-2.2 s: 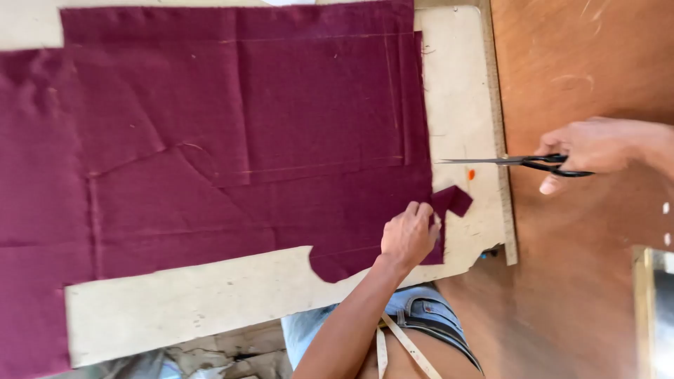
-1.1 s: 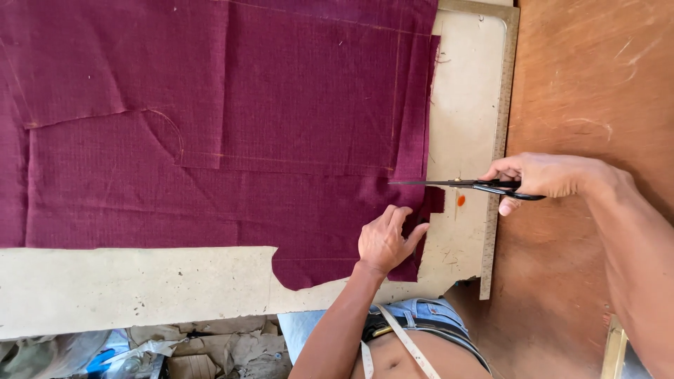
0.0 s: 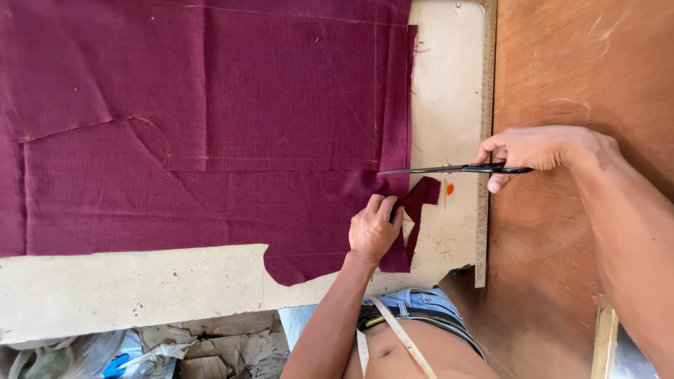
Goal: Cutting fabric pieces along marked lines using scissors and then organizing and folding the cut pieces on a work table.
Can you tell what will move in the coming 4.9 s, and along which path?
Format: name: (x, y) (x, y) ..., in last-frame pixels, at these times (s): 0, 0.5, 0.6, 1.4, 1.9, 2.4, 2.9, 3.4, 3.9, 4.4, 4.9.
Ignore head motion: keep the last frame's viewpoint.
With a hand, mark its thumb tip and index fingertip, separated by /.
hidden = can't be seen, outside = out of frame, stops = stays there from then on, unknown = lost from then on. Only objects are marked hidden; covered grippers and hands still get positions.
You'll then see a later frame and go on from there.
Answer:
black-handled tailor's scissors: (455, 168) (453, 171) (445, 172) (427, 173) (406, 175) (376, 172) (348, 173) (324, 171) (289, 170) (266, 169) (239, 170)
left hand: (399, 207)/(394, 200) (398, 206)/(398, 205) (399, 207)/(398, 205) (401, 207)/(399, 204) (402, 208)/(398, 205) (402, 208)/(398, 205) (403, 208)/(400, 205) (405, 207)/(402, 203) (404, 205)/(401, 203) (407, 205)/(403, 201) (322, 249)/(318, 246)
right hand: (494, 192)/(480, 173) (488, 196)/(475, 175) (481, 197)/(466, 176) (465, 199)/(450, 180) (432, 200)/(425, 183) (412, 195)/(401, 183) (374, 196)/(374, 180) (352, 196)/(350, 178) (315, 193)/(316, 178) (295, 194)/(296, 175) (262, 194)/(271, 177)

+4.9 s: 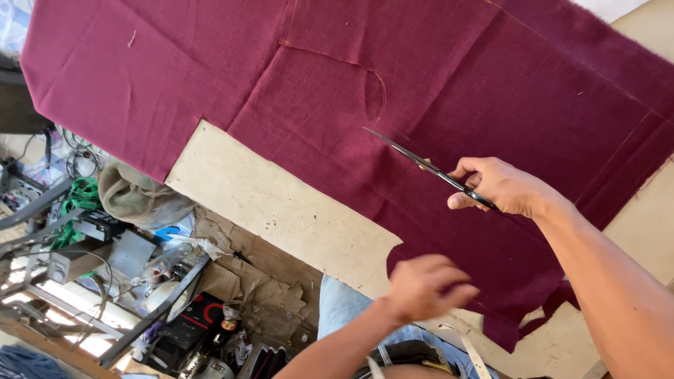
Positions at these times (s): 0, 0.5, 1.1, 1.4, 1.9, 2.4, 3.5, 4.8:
black-handled tailor's scissors: (432, 168) (420, 163) (353, 199) (313, 173) (309, 155) (312, 155) (371, 165) (385, 166)
left hand: (476, 288)/(467, 281) (268, 147)/(237, 123) (273, 147)/(239, 109) (272, 150)/(238, 109) (274, 152)/(237, 109) (275, 154)/(238, 109) (275, 150)/(241, 110) (278, 149)/(244, 113)
right hand: (445, 204)/(452, 190) (432, 203)/(442, 188) (337, 233)/(342, 233) (281, 184)/(286, 194) (274, 153)/(283, 169) (275, 155)/(283, 173) (363, 195)/(364, 197) (380, 199)/(387, 200)

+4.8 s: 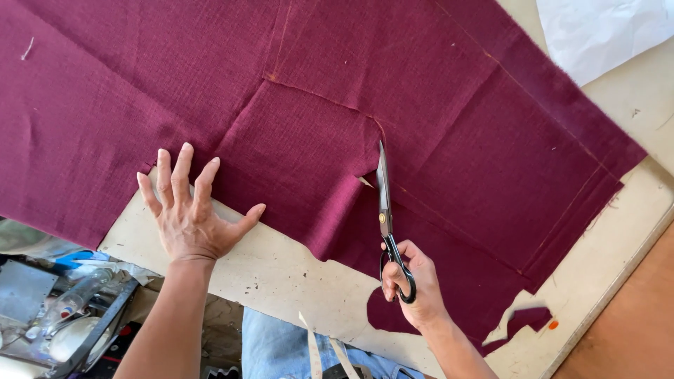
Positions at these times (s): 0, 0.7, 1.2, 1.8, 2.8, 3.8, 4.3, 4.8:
black-handled tailor's scissors: (385, 222) (402, 199) (420, 193) (433, 174) (408, 144) (387, 133) (366, 118) (359, 114)
right hand: (387, 265)/(385, 256) (405, 243)/(404, 229) (436, 238)/(442, 224) (466, 217)/(460, 199) (438, 182)/(430, 166) (416, 174)/(418, 157) (392, 155)/(391, 142) (389, 154)/(388, 139)

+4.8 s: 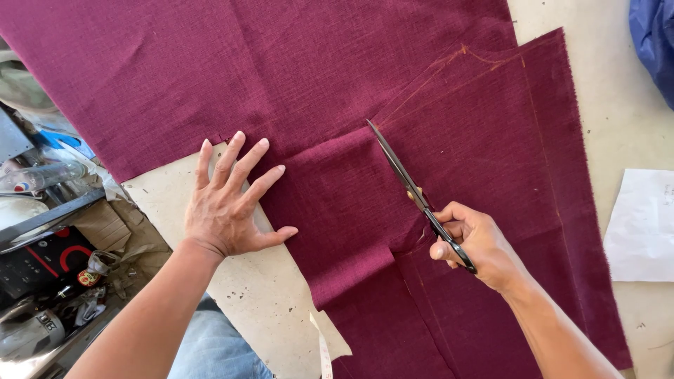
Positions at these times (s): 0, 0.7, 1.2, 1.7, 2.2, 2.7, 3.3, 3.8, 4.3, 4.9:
black-handled tailor's scissors: (419, 199) (400, 211) (316, 199) (303, 182) (321, 161) (326, 155) (366, 114) (390, 90) (392, 76) outside
left hand: (296, 232)/(281, 171) (292, 226)/(280, 166) (285, 223)/(269, 160) (217, 126)/(218, 79) (202, 96)/(211, 16) (204, 94)/(212, 9) (207, 92)/(214, 7) (209, 90)/(214, 4) stops
right hand: (426, 251)/(432, 236) (395, 256)/(404, 242) (288, 225)/(291, 235) (271, 197)/(269, 212) (281, 172)/(290, 188) (284, 167)/(288, 188) (330, 122)/(326, 149) (348, 95)/(352, 126) (361, 78)/(350, 113) outside

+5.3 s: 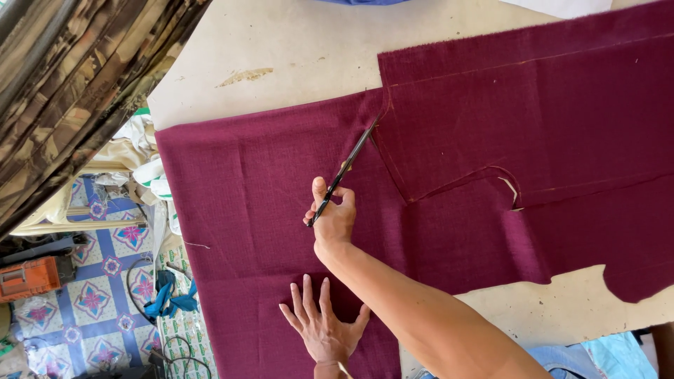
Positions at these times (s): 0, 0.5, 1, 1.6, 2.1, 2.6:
black-handled tailor's scissors: (344, 168) (353, 159) (371, 151) (387, 149) (449, 164) outside
right hand: (318, 176)/(327, 189) (331, 167)/(336, 180) (355, 165)/(360, 174) (373, 164)/(384, 176) (463, 168)/(449, 189) outside

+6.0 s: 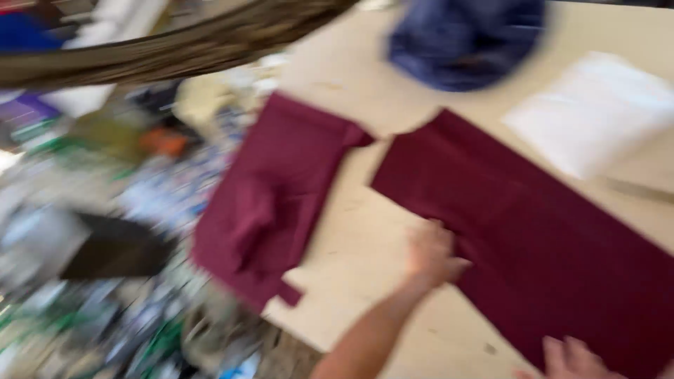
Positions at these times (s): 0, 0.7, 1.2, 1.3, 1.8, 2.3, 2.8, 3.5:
maroon shirt panel with armhole: (537, 242) (478, 266) (482, 282) (483, 303) (482, 307) (503, 238) (513, 233) (517, 233)
left hand: (469, 261)/(448, 231) (437, 272)/(424, 251) (424, 308)/(417, 270) (419, 303)/(418, 266) (430, 301)/(421, 254) (464, 236)/(442, 192) (354, 242)/(336, 239) (364, 225)/(351, 225)
right hand: outside/(543, 348) (437, 312)/(441, 308) (500, 305)/(540, 286) (492, 327)/(536, 311) (578, 377)/(608, 355) (591, 277)/(622, 257) (668, 353)/outside outside

